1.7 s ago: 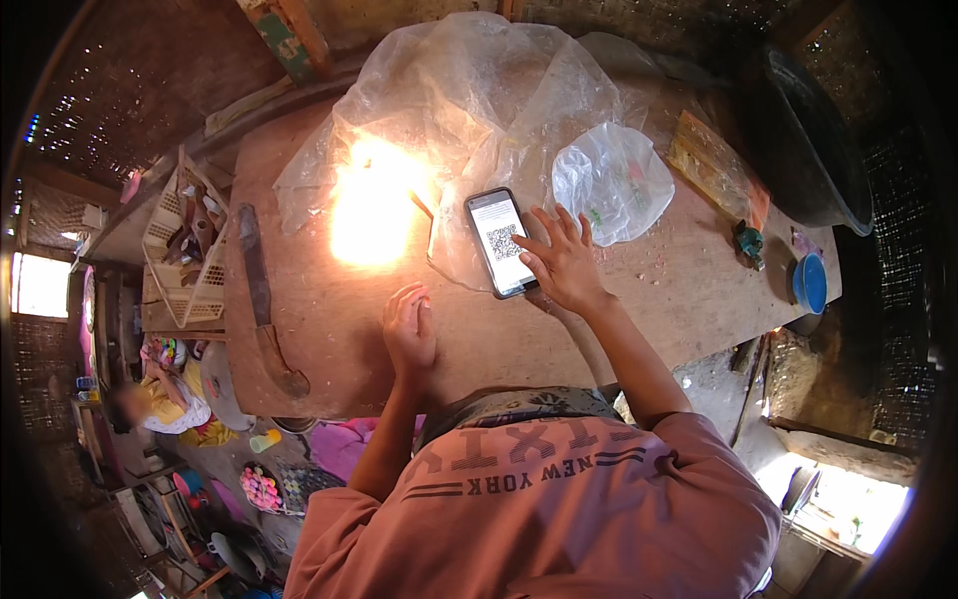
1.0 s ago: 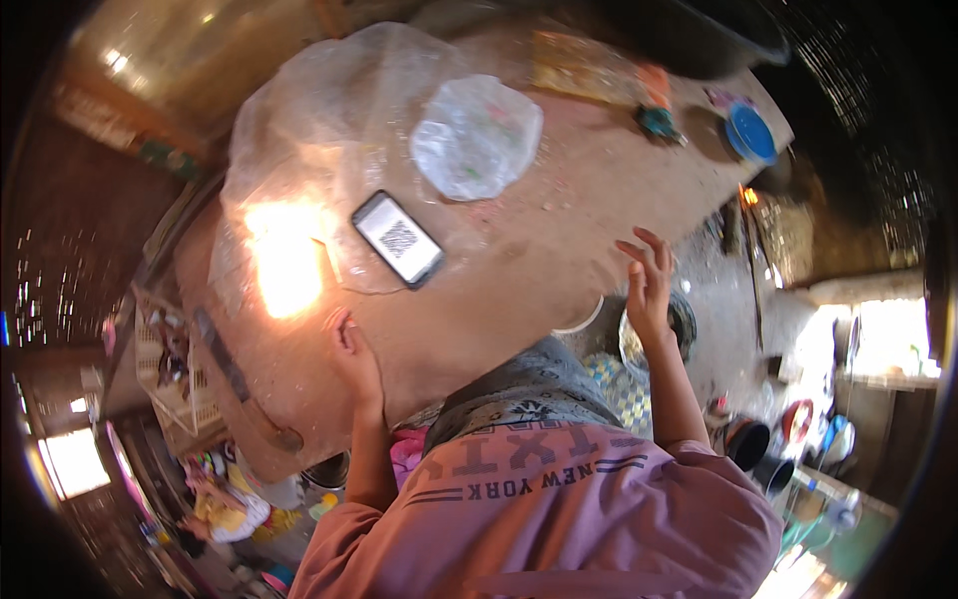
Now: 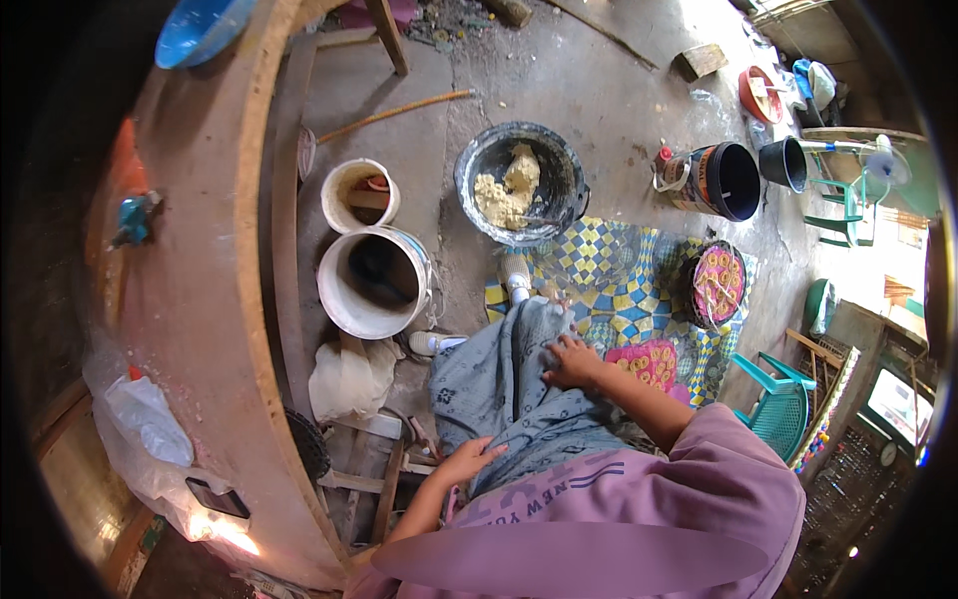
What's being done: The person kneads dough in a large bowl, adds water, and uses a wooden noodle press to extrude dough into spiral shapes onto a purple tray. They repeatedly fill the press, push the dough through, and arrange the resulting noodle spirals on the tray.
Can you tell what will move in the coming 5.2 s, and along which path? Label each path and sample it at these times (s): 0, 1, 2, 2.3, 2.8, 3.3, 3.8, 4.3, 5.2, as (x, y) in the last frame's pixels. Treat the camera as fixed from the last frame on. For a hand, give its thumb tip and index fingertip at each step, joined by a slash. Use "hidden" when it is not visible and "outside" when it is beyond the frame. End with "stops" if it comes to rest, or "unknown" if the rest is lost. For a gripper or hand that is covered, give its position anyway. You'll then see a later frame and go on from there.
round dark woven lattice tray: (305, 442) (305, 442) (305, 442) (284, 442) (266, 445) (376, 294) (366, 292) stops
large black mixing basin: (519, 183) (519, 183) (519, 183) (519, 183) (519, 183) (519, 183) (522, 189) (549, 221) (547, 219)
pale yellow dough: (507, 190) (507, 190) (507, 190) (507, 190) (507, 190) (507, 190) (507, 190) (507, 190) (539, 227)
metal mixing spoon: (536, 220) (536, 220) (536, 220) (536, 220) (536, 220) (536, 220) (536, 220) (536, 220) (545, 245)
left hand: (504, 452)/(506, 448) (400, 372)/(390, 367) (351, 364)/(352, 362) (305, 445)/(303, 424) (283, 453)/(278, 463) (340, 359)/(336, 346) (340, 347)/(326, 342) (355, 366)/(336, 371) (520, 262)/(508, 252)
right hand: (545, 375)/(549, 345) (525, 290)/(532, 261) (513, 228)/(506, 220) (495, 245)/(484, 241) (486, 252)/(479, 244) (502, 275)/(491, 282) (542, 224)/(541, 227) (598, 236)/(609, 233) (542, 253)/(541, 245)

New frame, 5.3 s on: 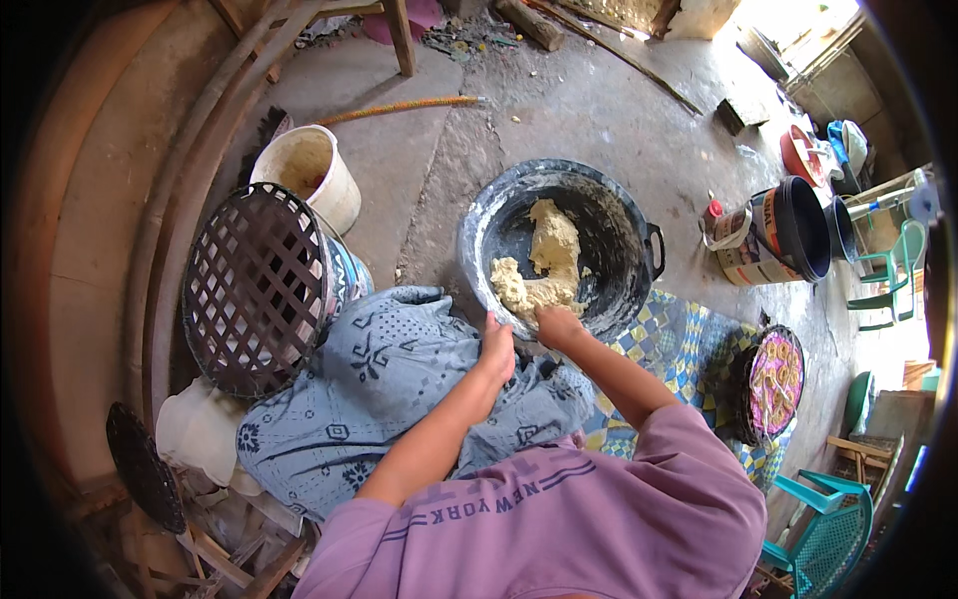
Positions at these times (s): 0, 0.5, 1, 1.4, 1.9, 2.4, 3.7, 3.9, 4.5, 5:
metal mixing spoon: (545, 304) (533, 275) (549, 297) (571, 277) (564, 285) (555, 297) (573, 325) stops
black bucket with printed label: (775, 232) (775, 232) (775, 232) (775, 232) (775, 232) (775, 232) (784, 234) (773, 250) (745, 267) (745, 267)
orange plastic water dipper: hidden hidden hidden hidden hidden hidden (824, 274) (824, 274) (756, 274) (714, 280)
left hand: (511, 324)/(492, 310) (510, 323)/(497, 304) (508, 322)/(489, 303) (509, 322)/(492, 305) (510, 325)/(490, 308) (506, 323)/(501, 301) (538, 347)/(561, 330) (525, 354)/(546, 337) (555, 350)/(570, 334) (545, 346)/(561, 328)
right hand: (546, 327)/(544, 316) (538, 289)/(534, 278) (550, 314)/(551, 310) (582, 293)/(578, 287) (570, 298)/(569, 297) (560, 312)/(559, 306) (769, 235)/(771, 234) (762, 257)/(765, 253) (758, 258)/(758, 257) (703, 292)/(706, 288)

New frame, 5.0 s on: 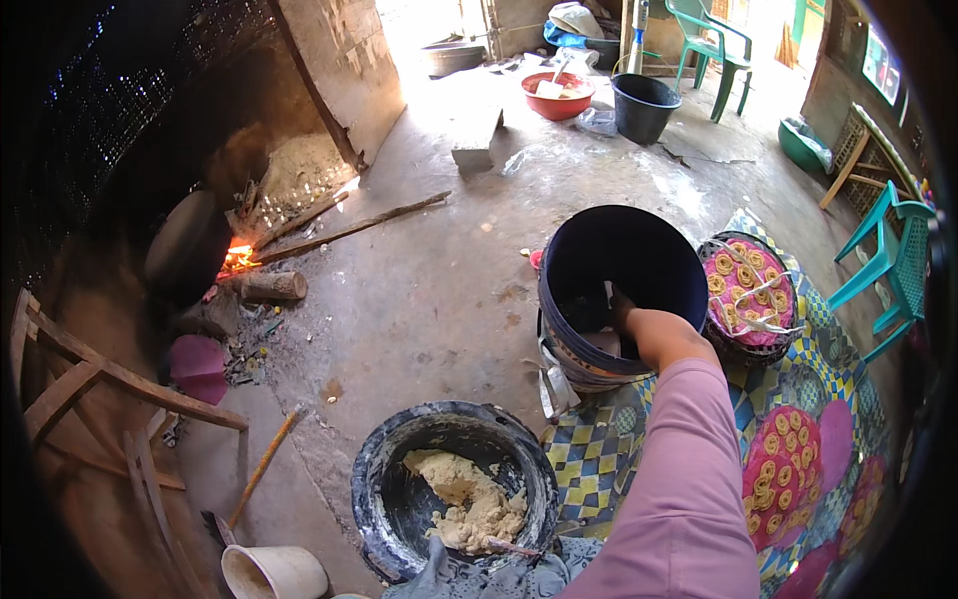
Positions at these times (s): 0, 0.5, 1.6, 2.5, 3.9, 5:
metal mixing spoon: (513, 548) (513, 548) (513, 548) (513, 548) (492, 537) (481, 558)
orange plastic water dipper: (602, 332) (619, 298) outside (453, 584) hidden hidden
left hand: outside outside outside outside (437, 548)/(440, 544) (389, 562)/(420, 549)
right hand: (610, 332)/(610, 320) (633, 305)/(641, 293) (526, 547)/(547, 533) (532, 534)/(555, 520) (516, 515)/(518, 509) (503, 544)/(504, 537)

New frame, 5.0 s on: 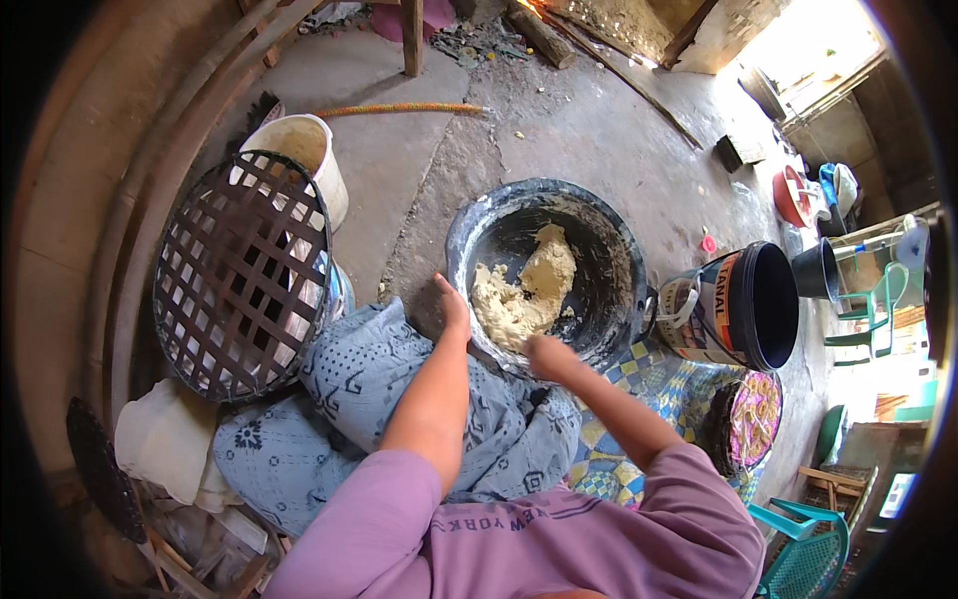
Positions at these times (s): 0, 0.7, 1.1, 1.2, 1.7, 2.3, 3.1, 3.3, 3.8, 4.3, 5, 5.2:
metal mixing spoon: (525, 343) (553, 332) (517, 329) (538, 339) (518, 310) (525, 343) (551, 340) (556, 308) (571, 310) (548, 336) (556, 317) (520, 295)
right hand: (532, 353)/(532, 350) (562, 335)/(562, 334) (522, 337)/(525, 337) (546, 344)/(547, 344) (523, 324)/(525, 323) (534, 356)/(535, 354) (563, 348)/(563, 346) (562, 322)/(563, 321) (573, 322)/(576, 323) (563, 344)/(561, 341) (560, 324)/(562, 325) (525, 307)/(529, 307)

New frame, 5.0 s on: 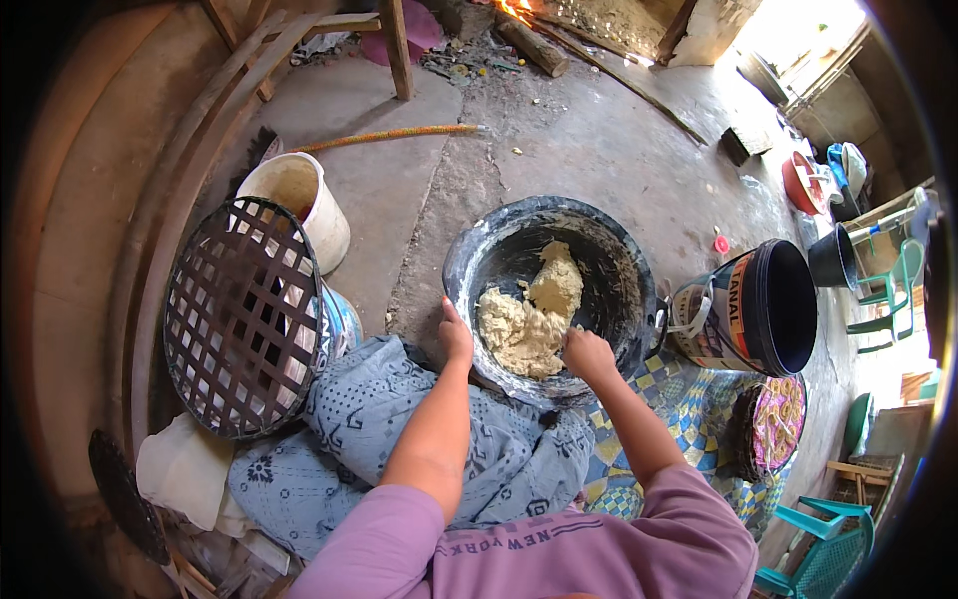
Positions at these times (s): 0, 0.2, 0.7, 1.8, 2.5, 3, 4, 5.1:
metal mixing spoon: (564, 337) (527, 316) (564, 351) (561, 367) (562, 342) (577, 341) (560, 348) hidden
left hand: (445, 299)/(458, 314) (446, 299)/(455, 314) (447, 297)/(455, 308) (449, 293)/(455, 308) (450, 294)/(451, 308) (449, 295)/(457, 312) (475, 287)/(460, 277) (366, 534)/(353, 525)
right hand: (570, 343)/(572, 344) (533, 328)/(538, 328) (575, 360)/(577, 357) (575, 371)/(573, 372) (561, 350)/(563, 349) (584, 351)/(586, 350) (563, 350)/(567, 350) (376, 216)/(381, 211)

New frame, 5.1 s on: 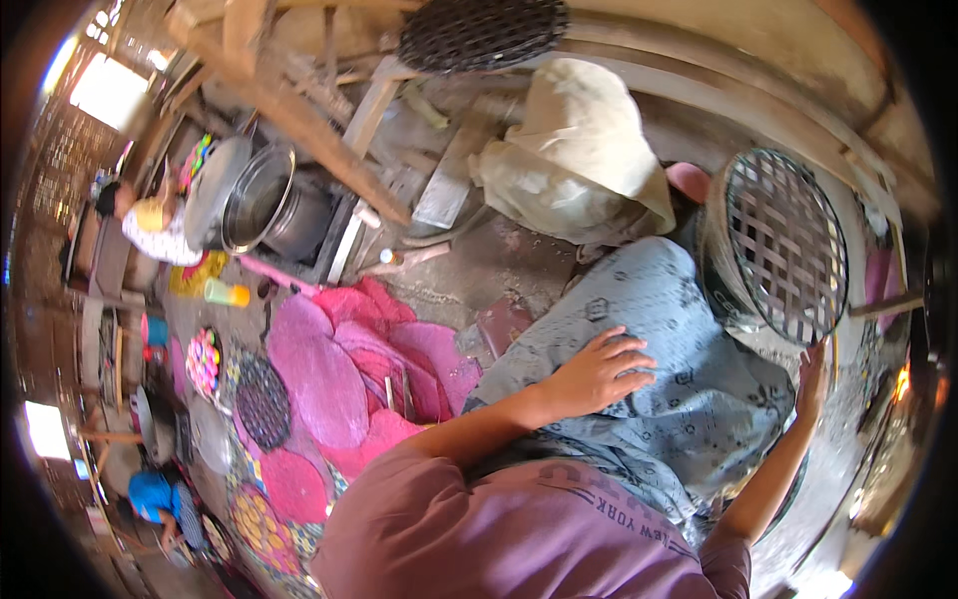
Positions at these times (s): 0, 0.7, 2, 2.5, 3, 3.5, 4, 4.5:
round purple-pink mesh liner: (326, 386) (326, 386) (326, 386) (323, 391) (322, 386) (323, 319) (818, 217) (796, 235)
wooden noodle press with brass cylinder: hidden hidden (888, 345) (893, 367) (895, 385) (877, 370) (856, 368) (856, 349)
left hand: (631, 388)/(647, 378) (416, 408)/(383, 398) (401, 396)/(390, 388) (376, 399)/(368, 396) (363, 399)/(360, 401) (273, 318)/(281, 303) (804, 275)/(827, 261) (753, 244)/(751, 207)
right hand: (825, 349)/(816, 341) (823, 345)/(815, 337) (899, 374)/(883, 339) unknown

